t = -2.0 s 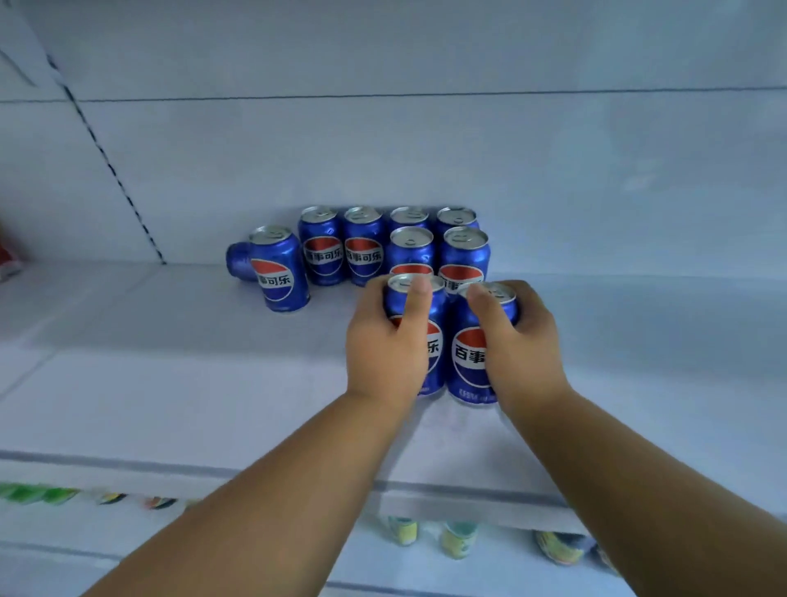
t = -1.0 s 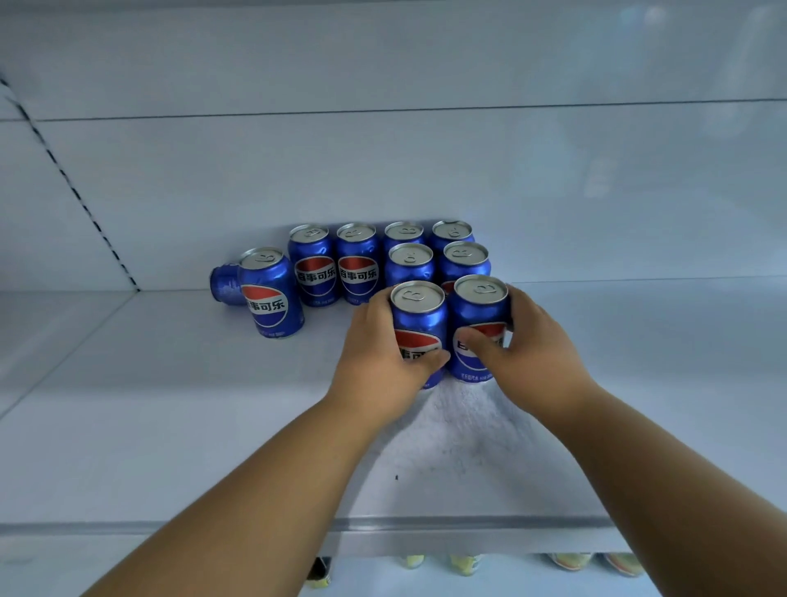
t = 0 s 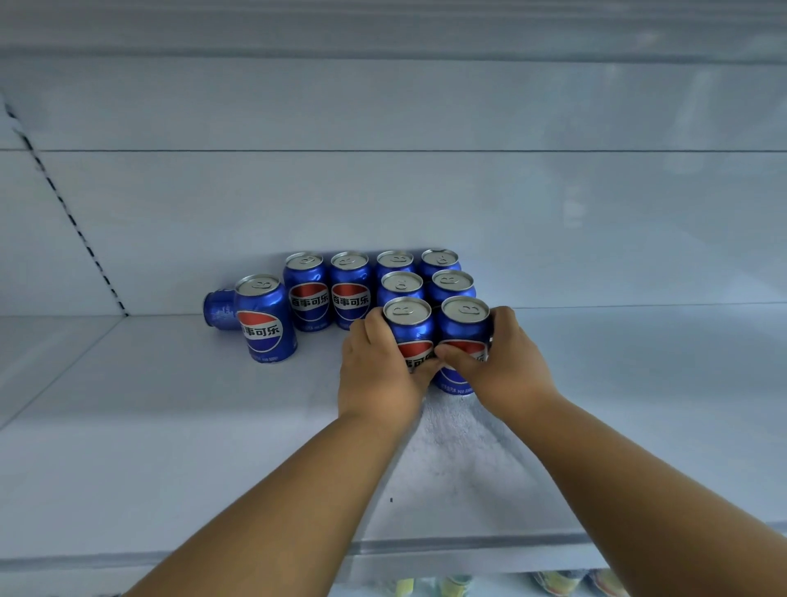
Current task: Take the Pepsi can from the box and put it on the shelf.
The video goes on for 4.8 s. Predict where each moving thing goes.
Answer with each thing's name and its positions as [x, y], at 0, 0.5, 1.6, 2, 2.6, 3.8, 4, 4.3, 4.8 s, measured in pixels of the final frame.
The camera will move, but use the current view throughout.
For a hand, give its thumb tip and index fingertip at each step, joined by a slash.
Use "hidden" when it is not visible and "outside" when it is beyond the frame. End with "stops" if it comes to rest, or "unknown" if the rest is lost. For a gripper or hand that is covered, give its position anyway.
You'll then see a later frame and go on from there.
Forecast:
left hand: [444, 355]/[383, 313] [474, 362]/[403, 306] unknown
right hand: [437, 348]/[475, 330] [483, 348]/[540, 304] unknown

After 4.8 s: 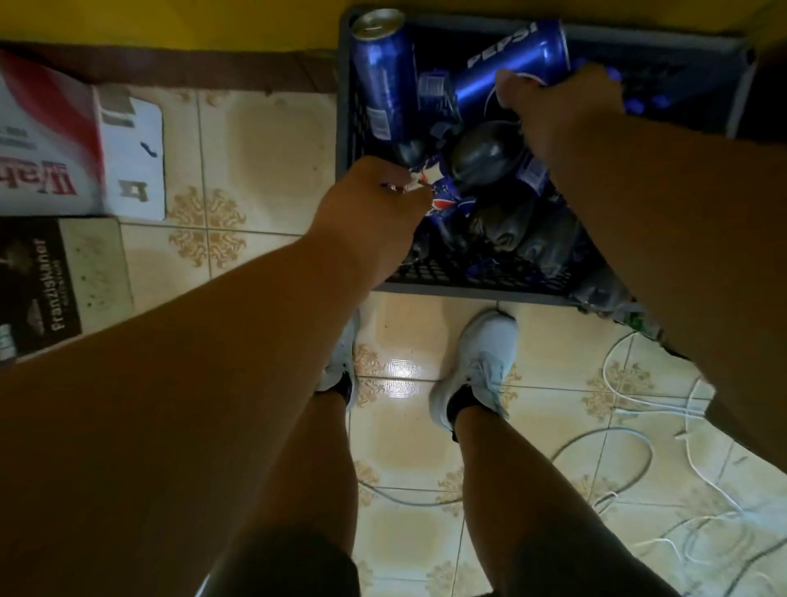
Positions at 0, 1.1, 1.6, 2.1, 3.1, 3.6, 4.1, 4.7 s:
blue Pepsi can: [510, 70] [468, 73] [395, 99] [325, 162] hidden hidden hidden hidden
blue Pepsi can: [385, 76] [385, 76] [385, 76] [384, 45] hidden hidden hidden hidden
left hand: [436, 186]/[419, 184] [416, 131]/[396, 115] [431, 158]/[389, 113] [368, 159]/[320, 139] unknown
right hand: [494, 58]/[586, 69] [468, 71]/[502, 56] [435, 37]/[455, 51] [349, 75]/[399, 70] unknown

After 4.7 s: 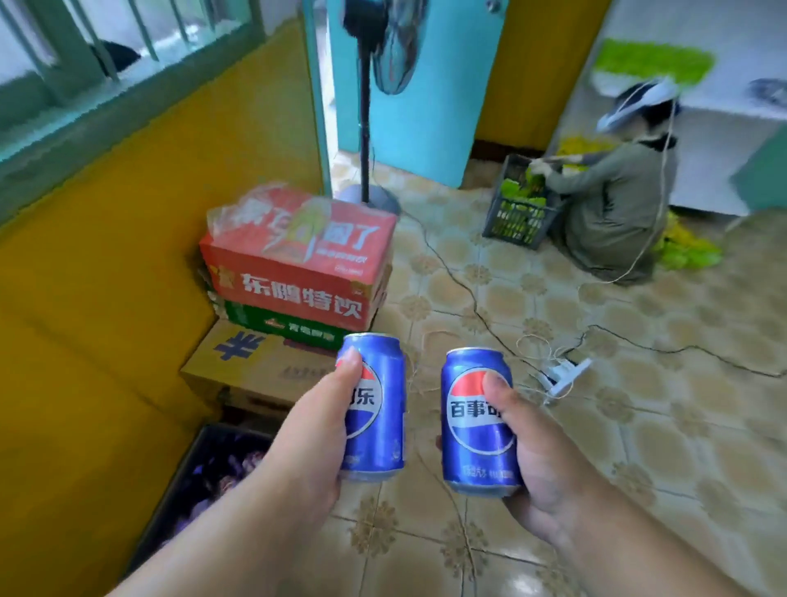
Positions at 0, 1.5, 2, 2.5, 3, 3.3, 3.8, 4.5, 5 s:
blue Pepsi can: [370, 406] outside outside outside hidden hidden hidden hidden hidden
blue Pepsi can: [478, 421] outside outside hidden hidden hidden hidden hidden hidden
left hand: [363, 352]/[388, 376] outside outside unknown
right hand: [473, 381]/[446, 396] outside outside unknown

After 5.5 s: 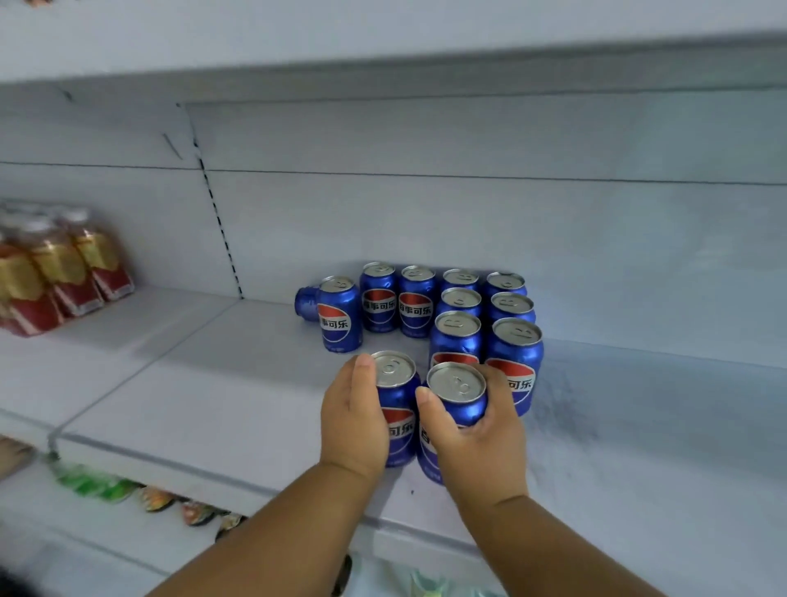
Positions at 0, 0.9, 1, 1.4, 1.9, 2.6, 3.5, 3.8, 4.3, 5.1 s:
blue Pepsi can: [390, 409] [381, 398] [373, 386] [392, 352] [401, 328] [412, 318] [414, 302] stops
blue Pepsi can: [451, 421] [453, 419] [450, 421] [447, 421] [415, 391] [412, 385] [404, 356] [407, 348] stops
left hand: [362, 355]/[393, 356] [399, 436]/[385, 377] [395, 417]/[382, 364] [407, 375]/[387, 333] [409, 355]/[391, 314] [421, 348]/[401, 304] [407, 377]/[400, 340] [407, 370]/[398, 337] [410, 357]/[413, 306] [411, 370]/[415, 315]
right hand: [415, 392]/[450, 369] [407, 389]/[452, 362] [410, 398]/[451, 361] [407, 400]/[461, 371] [377, 378]/[432, 339] [373, 374]/[431, 337] [403, 377]/[414, 362] [398, 371]/[407, 351] [432, 345]/[464, 320] [441, 350]/[461, 328]

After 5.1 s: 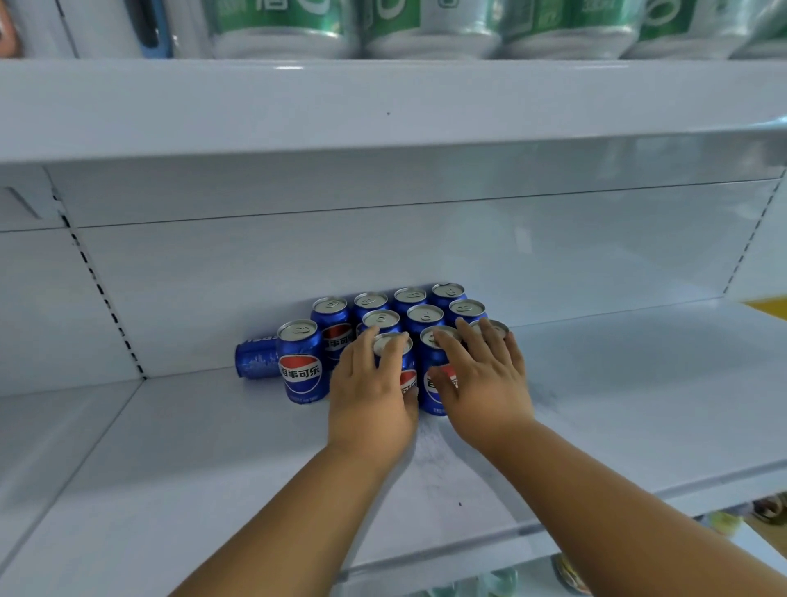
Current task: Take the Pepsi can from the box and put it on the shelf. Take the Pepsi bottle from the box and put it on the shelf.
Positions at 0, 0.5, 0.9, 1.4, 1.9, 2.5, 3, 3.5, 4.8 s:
left hand: [409, 396]/[399, 343] [652, 398]/[648, 350] outside unknown
right hand: [438, 368]/[440, 343] [675, 388]/[682, 343] outside unknown

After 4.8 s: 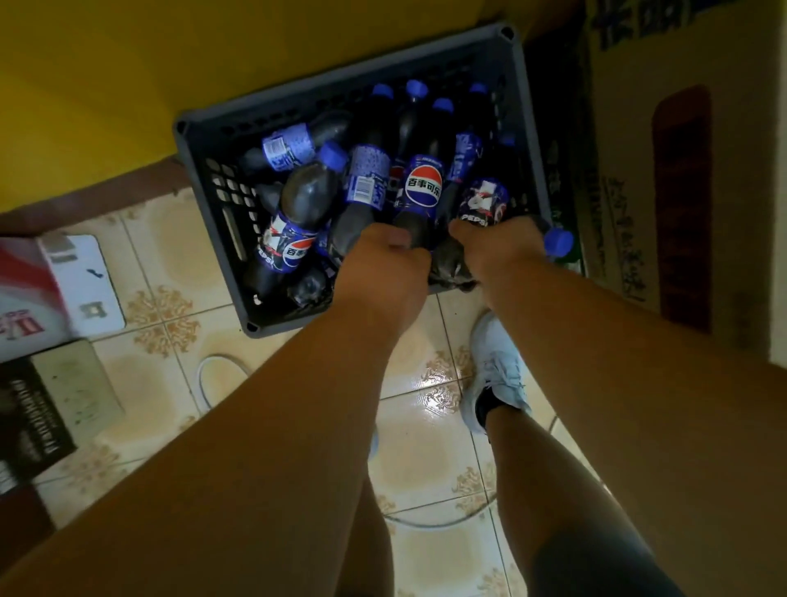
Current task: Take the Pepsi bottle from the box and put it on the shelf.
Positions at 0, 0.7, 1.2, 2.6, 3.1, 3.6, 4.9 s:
Pepsi bottle with blue cap: [482, 207] [246, 258] [177, 310] hidden hidden hidden hidden
Pepsi bottle with blue cap: [293, 230] [293, 230] [300, 215] hidden hidden hidden hidden
left hand: [418, 251]/[407, 236] [258, 228]/[258, 251] [161, 283]/[193, 308] unknown
right hand: [454, 218]/[477, 229] [313, 256]/[317, 263] [235, 226]/[282, 229] unknown

